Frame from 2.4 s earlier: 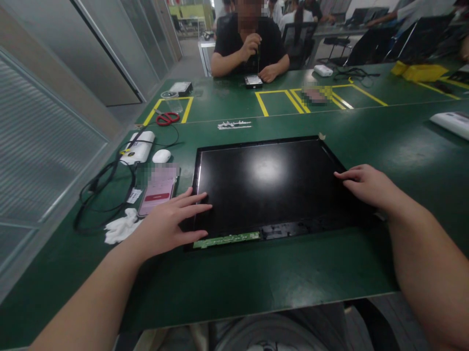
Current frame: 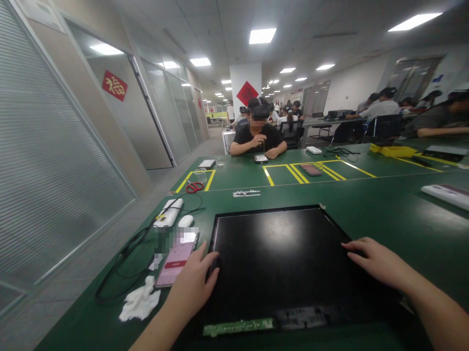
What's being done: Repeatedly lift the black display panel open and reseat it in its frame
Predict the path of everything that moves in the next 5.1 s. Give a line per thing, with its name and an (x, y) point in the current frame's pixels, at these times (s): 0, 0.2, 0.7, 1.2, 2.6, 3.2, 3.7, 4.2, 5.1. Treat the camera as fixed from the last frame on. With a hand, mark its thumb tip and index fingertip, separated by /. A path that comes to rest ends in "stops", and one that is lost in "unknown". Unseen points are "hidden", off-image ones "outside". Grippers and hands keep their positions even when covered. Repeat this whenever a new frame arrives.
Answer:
black display panel: (280, 255) (280, 256) (280, 255) (280, 252) (278, 250) (280, 251) (278, 251) (278, 246) (320, 221)
left hand: (213, 267)/(217, 256) (213, 268)/(216, 252) (207, 262)/(218, 245) (209, 252)/(210, 242) (220, 253)/(222, 245) (226, 261)/(225, 248) (227, 262)/(223, 248) (225, 264)/(221, 245) (222, 257)/(227, 253)
right hand: (347, 250)/(340, 248) (349, 248)/(342, 248) (359, 251)/(344, 234) (358, 251)/(343, 237) (359, 250)/(341, 238) (360, 247)/(345, 236) (358, 246)/(344, 235) (352, 236)/(350, 231) (409, 228)/(368, 218)

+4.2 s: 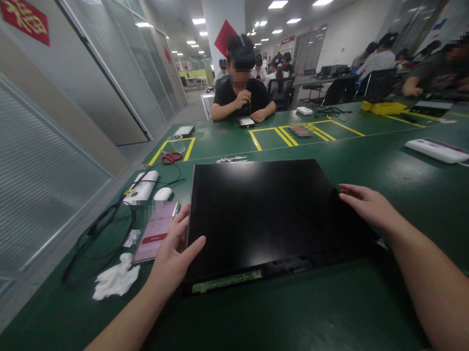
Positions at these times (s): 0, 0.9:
black display panel: (265, 210) (309, 181)
left hand: (207, 234)/(202, 215) (202, 228)/(210, 222)
right hand: (338, 193)/(336, 190) (401, 178)/(358, 174)

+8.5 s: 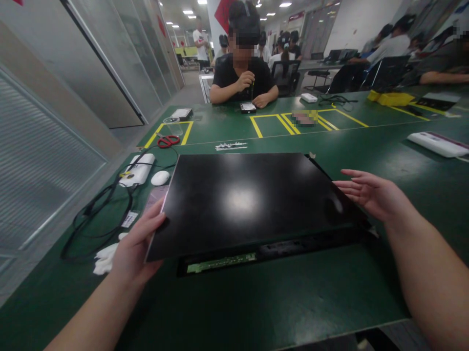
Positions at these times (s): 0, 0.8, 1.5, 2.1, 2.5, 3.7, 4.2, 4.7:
black display panel: (253, 198) (254, 200) (255, 201) (263, 200) stops
left hand: (170, 211)/(177, 192) (183, 216)/(182, 200) (187, 214)/(190, 196) (198, 217)/(200, 197) (200, 219)/(202, 200) (199, 223)/(197, 202) (201, 227)/(199, 201) (207, 230)/(199, 205)
right hand: (350, 182)/(343, 172) (346, 182)/(345, 179) (345, 182)/(348, 181) (344, 183)/(347, 185) (339, 188)/(339, 190) stops

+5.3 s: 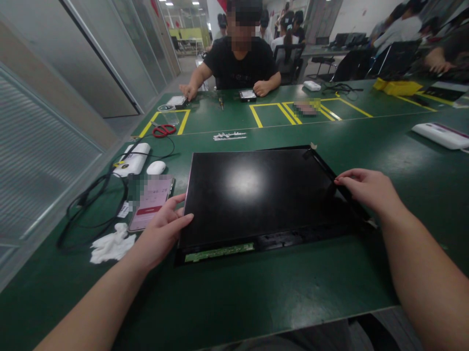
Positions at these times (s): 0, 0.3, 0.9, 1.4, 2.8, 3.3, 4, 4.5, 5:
left hand: (202, 216)/(195, 195) (203, 216)/(196, 195) (199, 216)/(195, 198) (200, 218)/(197, 203) (192, 215)/(196, 197) stops

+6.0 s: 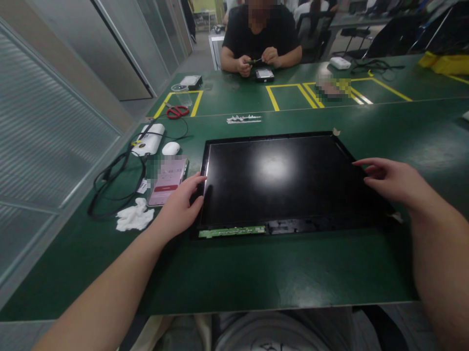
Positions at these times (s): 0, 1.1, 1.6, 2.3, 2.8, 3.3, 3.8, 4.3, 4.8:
left hand: (205, 196)/(209, 179) (204, 196)/(209, 179) (205, 197)/(209, 180) (218, 223)/(215, 186) (217, 224)/(217, 187) (216, 223)/(217, 181) (217, 223)/(217, 183) (215, 206)/(208, 180) (203, 196)/(208, 180)

